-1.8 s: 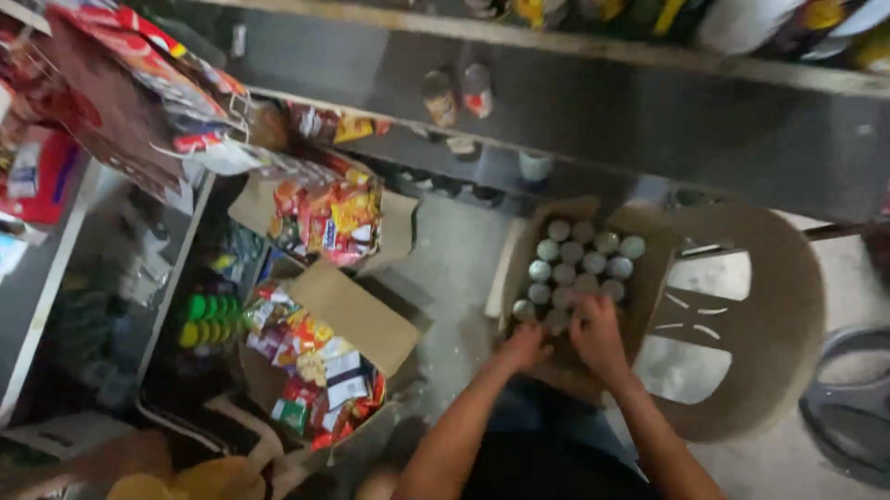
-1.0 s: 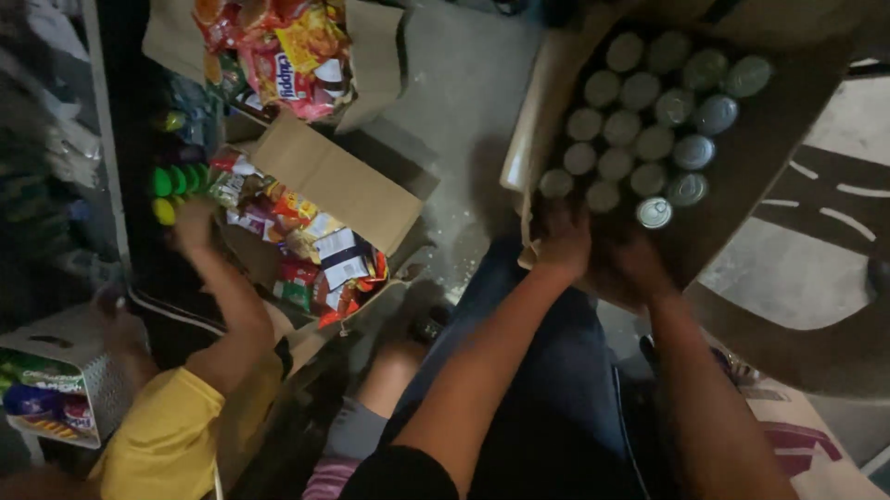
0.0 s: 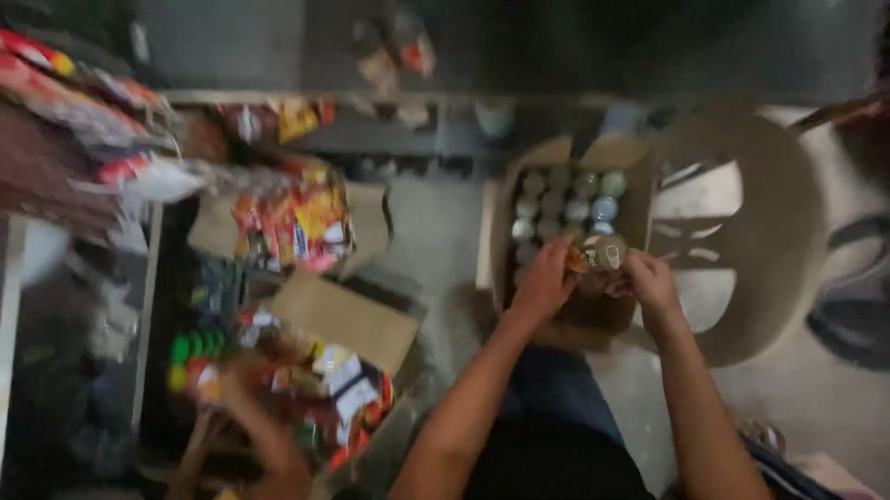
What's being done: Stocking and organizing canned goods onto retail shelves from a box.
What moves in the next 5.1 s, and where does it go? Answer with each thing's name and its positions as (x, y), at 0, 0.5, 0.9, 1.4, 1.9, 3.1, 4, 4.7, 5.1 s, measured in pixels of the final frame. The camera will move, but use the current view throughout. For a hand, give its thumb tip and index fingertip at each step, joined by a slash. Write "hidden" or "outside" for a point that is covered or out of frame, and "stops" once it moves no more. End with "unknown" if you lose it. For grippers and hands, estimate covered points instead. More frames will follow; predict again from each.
dark green Fresca tuna can: (599, 260) outside hidden hidden hidden hidden hidden hidden hidden
white Century tuna can: hidden hidden hidden hidden hidden hidden (553, 317) (852, 28) hidden
left hand: (575, 271)/(567, 229) outside unknown
right hand: (626, 255)/(608, 261) outside unknown

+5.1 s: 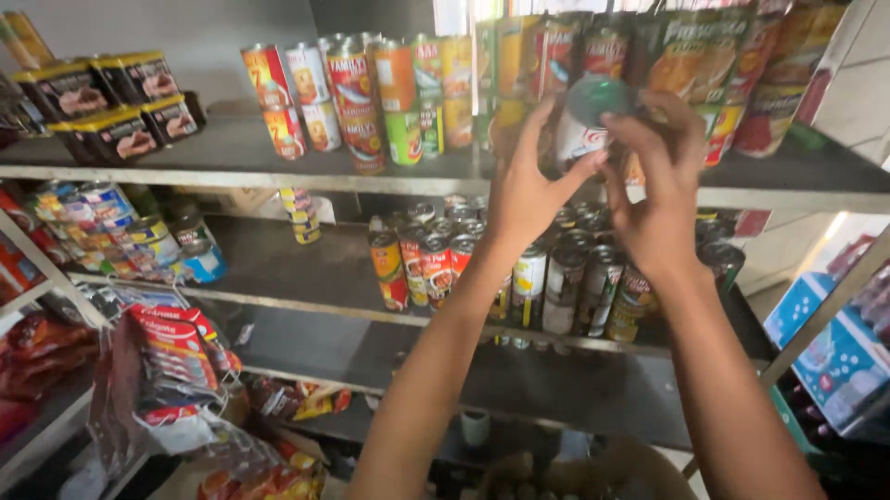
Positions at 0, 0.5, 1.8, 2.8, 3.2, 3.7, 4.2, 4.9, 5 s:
white Century tuna can: (591, 122) (599, 147) hidden hidden hidden (595, 185) (599, 171) (583, 182) (581, 183)
blue corned beef can: outside outside outside outside (531, 490) (625, 311) (704, 85) (591, 108) (591, 110)
left hand: (599, 158)/(551, 97) (615, 162)/(568, 106) outside outside (502, 473)/(515, 476) (576, 322)/(581, 298) (613, 187)/(571, 137) (590, 187)/(548, 144) (590, 187)/(550, 142)
right hand: (601, 162)/(615, 118) (602, 209)/(620, 191) outside outside outside/(544, 484) (595, 352)/(659, 300) (664, 141)/(764, 57) (587, 136)/(593, 70) (595, 135)/(588, 77)

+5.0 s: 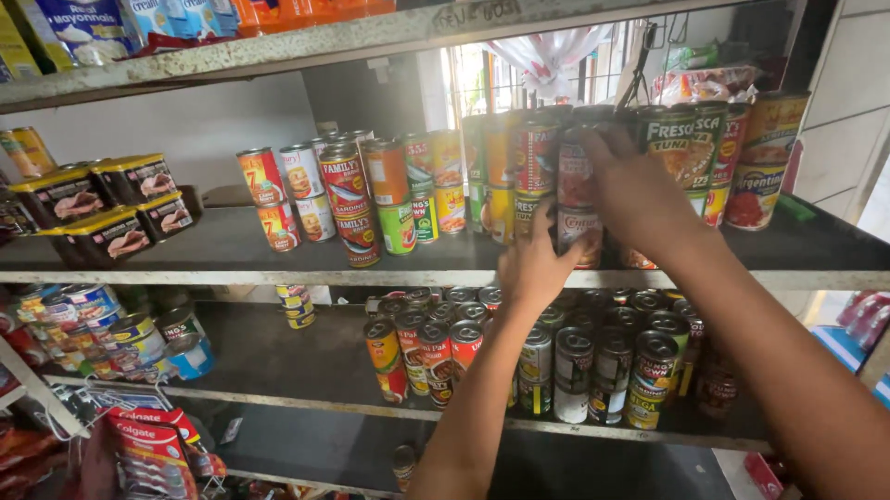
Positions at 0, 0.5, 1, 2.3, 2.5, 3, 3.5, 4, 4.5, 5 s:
white Century tuna can: (580, 236) (577, 239) (578, 268) stops
blue corned beef can: (584, 165) (579, 170) (579, 206) stops
light green Fresca sardines can: hidden hidden hidden outside outside outside (548, 340) (529, 249) (539, 267) (539, 304)
left hand: (590, 240)/(546, 197) (588, 242)/(549, 204) (588, 254)/(548, 220) outside outside outside (556, 370)/(538, 326) (540, 268)/(504, 226) (549, 295)/(507, 255) (560, 399)/(529, 358)
right hand: (591, 189)/(579, 134) (600, 194)/(580, 136) (625, 336)/(637, 281) outside outside outside (586, 414)/(590, 377) (549, 309)/(554, 300) (570, 317)/(579, 301) (586, 424)/(589, 405)

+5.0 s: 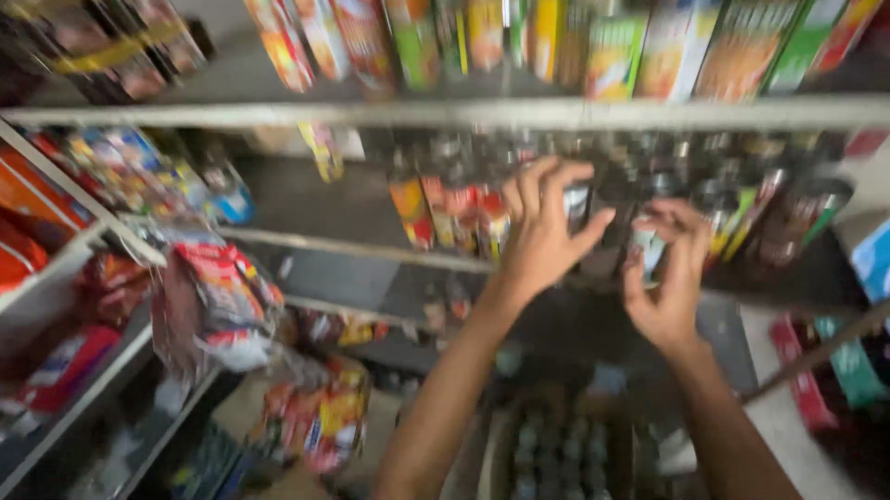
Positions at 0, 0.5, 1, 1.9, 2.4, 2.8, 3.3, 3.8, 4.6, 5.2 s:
green Fresca tuna can: (607, 489) (607, 489) (607, 489) outside (557, 347) (534, 64) (626, 30) (607, 38) hidden hidden
left hand: (611, 218)/(580, 169) outside outside outside/(551, 499) (577, 385)/(557, 340) (590, 117)/(514, 25) (655, 57)/outside (633, 78)/(557, 27) outside/(562, 478) outside
right hand: (638, 247)/(646, 225) outside outside outside/(580, 490) (630, 375)/(618, 344) (621, 236)/(608, 210) (604, 212)/(604, 205) (603, 209)/(604, 204) (566, 486)/(562, 483) outside

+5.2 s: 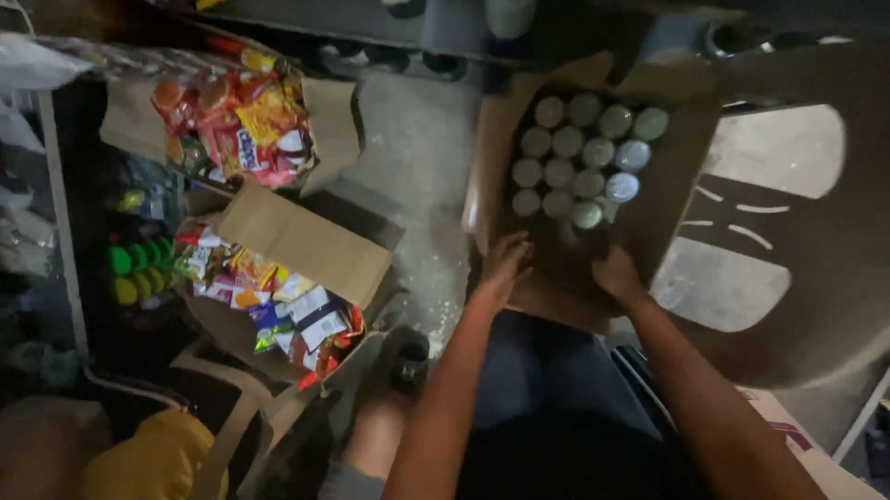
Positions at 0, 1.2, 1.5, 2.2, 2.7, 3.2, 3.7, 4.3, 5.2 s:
green Fresca tuna can: (587, 214) (626, 216) hidden hidden hidden hidden hidden hidden hidden
green Fresca tuna can: (558, 204) (558, 204) (558, 204) (558, 204) (558, 204) (558, 204) (558, 204) (558, 204) (551, 231)
left hand: (527, 246)/(526, 234) (585, 177)/(602, 171) unknown
right hand: (596, 258)/(605, 242) (685, 252)/(671, 231) unknown

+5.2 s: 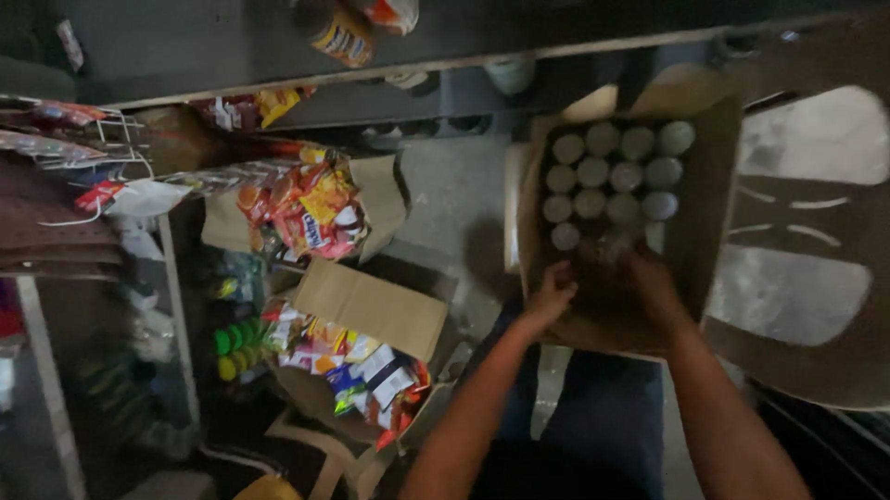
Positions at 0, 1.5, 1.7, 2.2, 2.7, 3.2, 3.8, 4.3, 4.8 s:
red-brown labeled can: (565, 236) (565, 236) (565, 236) (565, 236) (565, 236) (565, 236) (565, 236) (576, 223) (616, 260)

